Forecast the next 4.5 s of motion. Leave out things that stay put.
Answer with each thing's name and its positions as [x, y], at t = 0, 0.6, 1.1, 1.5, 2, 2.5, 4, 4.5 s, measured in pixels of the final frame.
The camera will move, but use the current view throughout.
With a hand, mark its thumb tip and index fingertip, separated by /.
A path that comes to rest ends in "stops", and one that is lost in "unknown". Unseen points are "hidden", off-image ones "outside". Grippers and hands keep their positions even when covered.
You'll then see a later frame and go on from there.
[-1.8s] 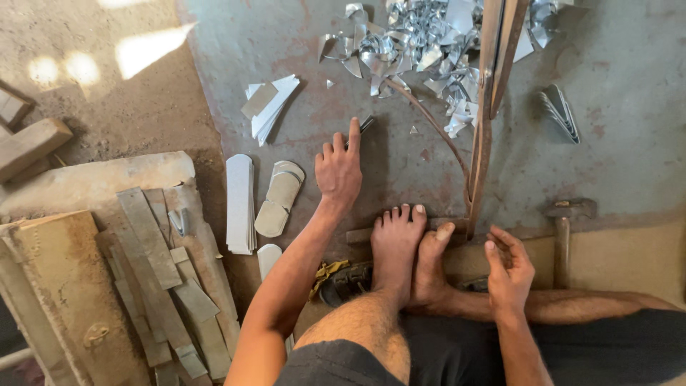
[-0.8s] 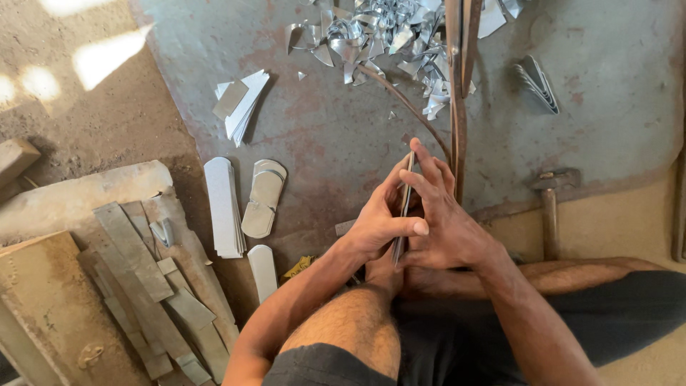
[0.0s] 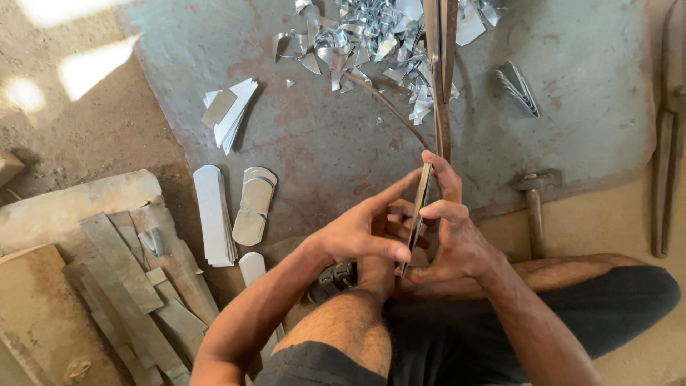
stack of sheet metal blanks: [417, 214] [416, 182] [431, 184] [428, 183] [425, 134] outside [449, 3] outside
left hand: [408, 256]/[418, 172] [399, 209]/[405, 147] [420, 231]/[425, 137] [414, 210]/[425, 146] [404, 148]/[414, 73] [414, 5]/outside [427, 26]/outside outside
right hand: [399, 271]/[422, 209] [416, 210]/[437, 164] [431, 186]/[431, 174] [429, 183]/[428, 177] [439, 177]/[449, 151] [429, 256]/[426, 246] [433, 234]/[434, 214] [441, 269]/[461, 232]

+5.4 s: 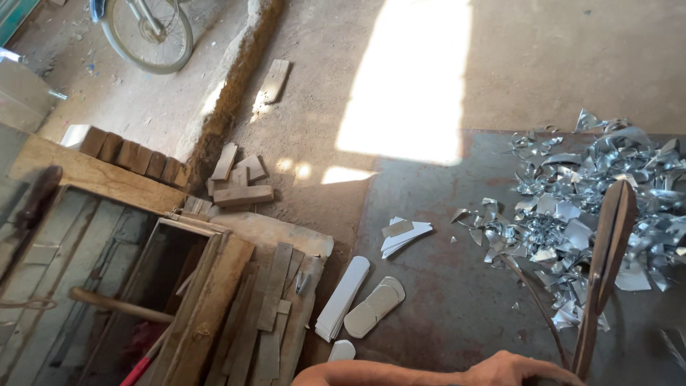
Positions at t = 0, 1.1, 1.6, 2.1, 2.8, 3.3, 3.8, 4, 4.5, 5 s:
stack of sheet metal blanks: hidden [610, 170] [625, 261] [632, 270] [644, 265] [641, 265] [632, 271] [596, 234] [461, 362] outside
large rusty bench shears: [595, 295] [604, 328] [603, 327] [601, 334] [615, 328] [616, 330] [612, 332] [604, 316] [586, 316] [586, 316]
left hand: outside/[567, 379] [578, 162]/[596, 142] [595, 245]/[612, 230] [599, 248]/[581, 251] [606, 247]/[603, 238] [609, 252]/[627, 231] [601, 261]/[620, 241] [580, 235]/[589, 212] [446, 365]/[449, 345] outside/[515, 380]
right hand: [547, 362]/[568, 348] outside outside outside outside outside outside outside [446, 372]/[445, 367] outside

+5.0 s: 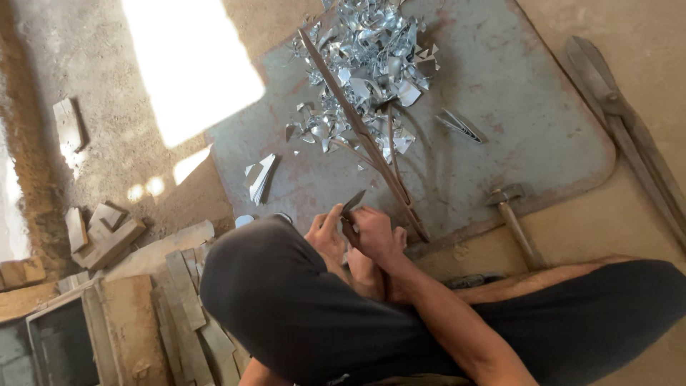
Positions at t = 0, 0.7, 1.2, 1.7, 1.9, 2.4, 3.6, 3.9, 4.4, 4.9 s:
stack of sheet metal blanks: [348, 208] [346, 216] [343, 220] [316, 215] [319, 215] [326, 164] [359, 167] [353, 163] [363, 158] [289, 64]
left hand: [334, 221]/[340, 200] [334, 220]/[335, 210] [327, 233]/[330, 217] [313, 221]/[312, 209] [311, 218]/[315, 205] [315, 171]/[302, 155] [345, 195]/[326, 144] [323, 201]/[342, 128] [344, 184]/[356, 135] [294, 50]/[302, 51]
right hand: [343, 222]/[345, 219] [338, 225]/[343, 224] [340, 230]/[345, 229] [329, 234]/[322, 188] [335, 228]/[328, 195] [342, 184]/[346, 183] [362, 180]/[359, 176] [371, 170]/[368, 154] [369, 162]/[367, 156] [391, 244]/[407, 211]

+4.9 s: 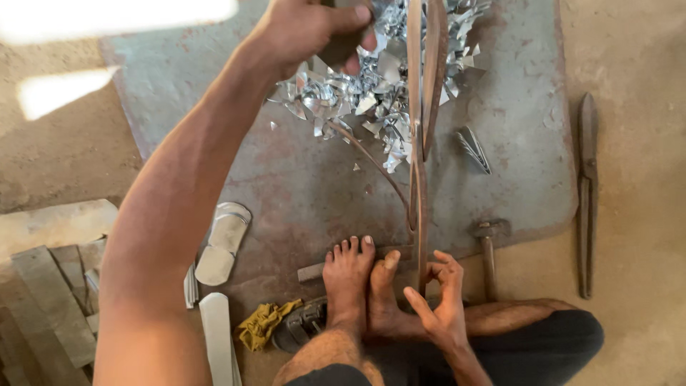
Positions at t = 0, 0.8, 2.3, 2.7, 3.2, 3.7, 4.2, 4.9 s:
stack of sheet metal blanks: [352, 27] [424, 76] [347, 79] [400, 263] [424, 234] [394, 17] [439, 85] [439, 83]
left hand: [373, 12]/[378, 14] [411, 88]/[437, 31] [368, 102]/[380, 107] [381, 270]/[427, 229] [405, 231]/[421, 212] outside/[363, 21] [410, 69]/[395, 91] [407, 73]/[384, 93]
right hand: [402, 290]/[424, 254] [401, 278]/[413, 245] [426, 294]/[453, 248] [418, 268]/[412, 257] [438, 238]/[434, 231] [400, 306]/[401, 293] [406, 297]/[392, 293] [405, 283]/[398, 267]

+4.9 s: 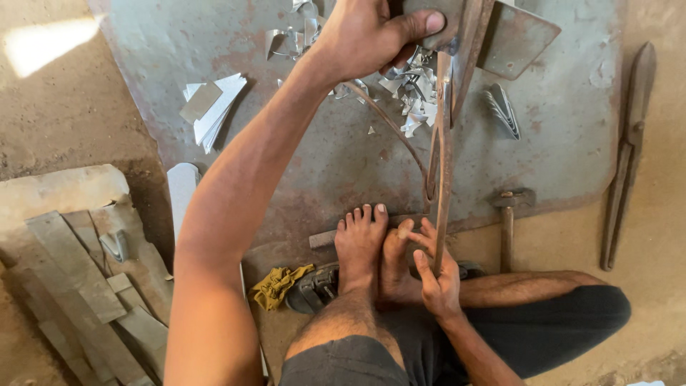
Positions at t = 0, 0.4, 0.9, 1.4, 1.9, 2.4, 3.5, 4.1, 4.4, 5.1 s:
stack of sheet metal blanks: [477, 30] [478, 27] [456, 20] [330, 199] [345, 192] [345, 190] [312, 191] [320, 185] [349, 163] [366, 188]
notched metal template: hidden hidden hidden hidden hidden hidden hidden hidden [292, 201] [310, 183]
left hand: [439, 17]/[409, 42] [441, 18]/[422, 19] [423, 31]/outside [318, 220]/[314, 200] [330, 221]/[330, 193] [324, 217]/[328, 191] [296, 196]/[302, 183] [305, 195]/[310, 172] [313, 191]/[310, 168] [339, 194]/[347, 147]
right hand: [419, 253]/[412, 236] [420, 229]/[439, 202] [419, 263]/[443, 231] [330, 216]/[328, 214] [341, 210]/[346, 211] [341, 203]/[346, 205] [347, 195]/[327, 171] [342, 183]/[318, 154] [344, 186]/[346, 164] [363, 191]/[359, 176]

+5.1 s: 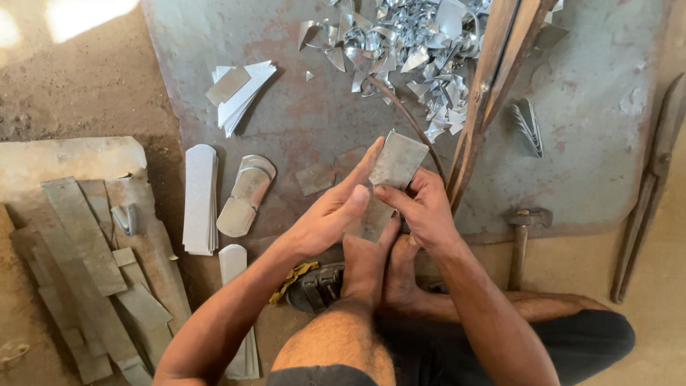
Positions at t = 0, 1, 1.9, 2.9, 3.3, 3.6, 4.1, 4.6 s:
stack of sheet metal blanks: [386, 188] [398, 209] [441, 94] [448, 82] [449, 77] [441, 80] [445, 59] [440, 59]
left hand: [361, 189]/[371, 144] [387, 206]/[398, 155] [441, 101]/[440, 28] [447, 89]/[463, 11] [448, 85]/[467, 12] [437, 88]/[462, 14] [443, 122]/[406, 8] [418, 57]/[420, 58]
right hand: [382, 191]/[378, 176] [393, 215]/[428, 141] [423, 295]/[420, 287] [430, 274]/[428, 251] [433, 257]/[429, 236] [431, 272]/[428, 248] [432, 258]/[429, 234] [433, 267]/[431, 240]

